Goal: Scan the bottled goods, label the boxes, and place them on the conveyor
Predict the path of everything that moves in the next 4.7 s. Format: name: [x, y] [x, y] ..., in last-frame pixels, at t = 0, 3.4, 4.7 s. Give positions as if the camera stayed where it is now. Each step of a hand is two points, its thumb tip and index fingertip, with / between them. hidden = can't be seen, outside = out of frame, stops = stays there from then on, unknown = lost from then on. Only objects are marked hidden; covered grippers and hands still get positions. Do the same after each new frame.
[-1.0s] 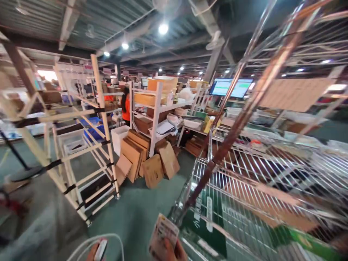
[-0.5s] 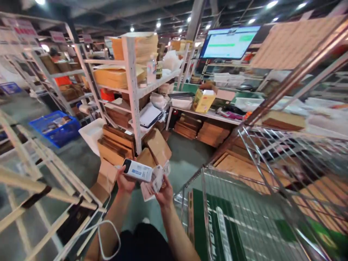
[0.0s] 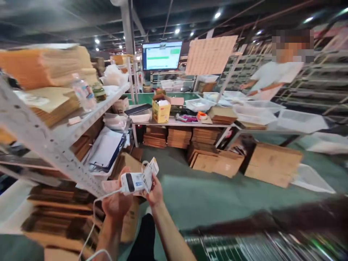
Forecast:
strip of shipping labels: [151, 173] [195, 85] [194, 83]
right hand: [150, 172]/[147, 170] [196, 83]/[195, 85] [196, 81]/[195, 83]

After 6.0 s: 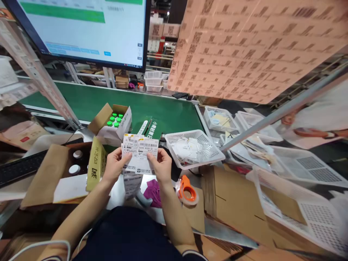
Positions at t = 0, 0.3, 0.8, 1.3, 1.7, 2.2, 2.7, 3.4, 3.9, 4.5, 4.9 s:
strip of shipping labels: [133, 156] [136, 155] [144, 153] [139, 150] [132, 151] [135, 149] [155, 147] [152, 156] [154, 161] [120, 139] [122, 135]
single shipping label: [148, 154] [151, 155] [157, 155] [158, 159] [154, 176] [152, 177] stops
dark green juice carton: [147, 129] [147, 129] [147, 129] [147, 129] [147, 129] [147, 129] [147, 129] hidden hidden [147, 137] [150, 135]
left hand: [133, 152]/[132, 149] [135, 152]/[132, 148] [149, 150]/[142, 144] [134, 138]/[134, 139] [124, 138]/[124, 139] [118, 151]/[118, 144] [135, 191]/[136, 184] [142, 169]/[140, 149] [147, 163]/[145, 156] [112, 143]/[109, 146] [117, 139]/[115, 144]
right hand: [147, 152]/[151, 152] [152, 151]/[154, 151] [162, 149]/[162, 147] [164, 155]/[165, 154] [157, 170]/[159, 170] [154, 152]/[150, 150] [161, 136]/[159, 135] [163, 150]/[160, 147] [160, 152]/[157, 149] [149, 138]/[150, 140] [140, 147]/[137, 143]

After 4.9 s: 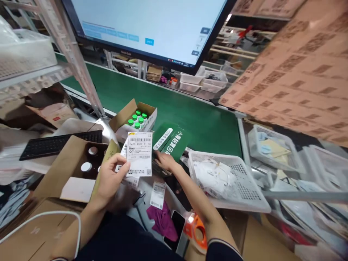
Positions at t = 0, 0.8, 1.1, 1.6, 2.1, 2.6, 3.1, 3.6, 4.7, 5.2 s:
strip of shipping labels: [138, 157] [135, 155] [126, 158] [134, 159] [115, 174] [110, 177] [113, 178] [119, 173] [120, 165] [121, 164]
dark green juice carton: [170, 145] [168, 149] [162, 152] stops
bunch of green-capped juice bottles: hidden [165, 156] [166, 158] [201, 142] [204, 180] [186, 184] [190, 179] [190, 166] [167, 158] [167, 164]
left hand: [130, 162]/[126, 167] [130, 163]/[125, 165] [121, 164]/[116, 167] [127, 168]/[122, 172] [106, 189]/[100, 192] [98, 191]/[92, 194] [100, 191]/[94, 194] [107, 186]/[102, 188] [106, 175]/[104, 176] [113, 168]/[109, 168]
right hand: [155, 160]/[153, 154] [168, 163]/[165, 160] [167, 159]/[170, 161] [199, 120]/[211, 133] [227, 159]/[246, 167] [202, 156]/[227, 166] [205, 151]/[225, 163] [195, 138]/[213, 152] [161, 162]/[168, 162] [156, 151]/[154, 144]

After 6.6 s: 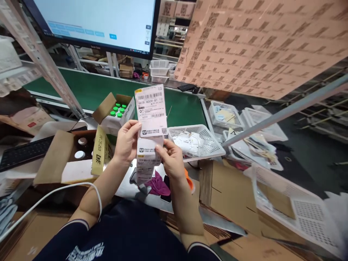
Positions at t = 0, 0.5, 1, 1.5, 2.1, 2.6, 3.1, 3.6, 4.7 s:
strip of shipping labels: [150, 132] [156, 142] [151, 135] [155, 141] [151, 143] [143, 144] [149, 143] [138, 112] [149, 155]
single shipping label: hidden hidden hidden hidden hidden [150, 170] [152, 157] [154, 155] [164, 165]
left hand: [143, 121]/[138, 124] [122, 136]/[119, 128] [148, 129]/[144, 136] [146, 113]/[150, 123] [151, 126]/[147, 128] [132, 115]/[136, 118] [143, 127]/[142, 131] [136, 126]/[138, 118] [155, 146]/[146, 152]
right hand: [156, 145]/[153, 140] [161, 154]/[158, 150] [160, 139]/[172, 126] [156, 156]/[154, 154] [155, 159]/[153, 154] [150, 164]/[149, 154] [153, 152]/[151, 148] [153, 148]/[151, 151] [158, 158]/[155, 161]

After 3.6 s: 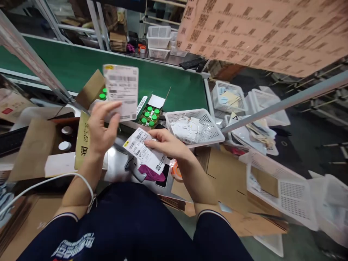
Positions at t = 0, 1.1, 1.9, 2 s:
strip of shipping labels: [121, 94] [140, 150] [147, 150] [148, 150]
single shipping label: [145, 150] [157, 161] [171, 163] [169, 163]
left hand: [120, 115]/[122, 104] [147, 139]/[137, 145] [142, 148]/[142, 148] [144, 145]/[145, 146]
right hand: [143, 143]/[141, 145] [150, 154]/[147, 156] [174, 153]/[173, 158] [173, 154]/[172, 158]

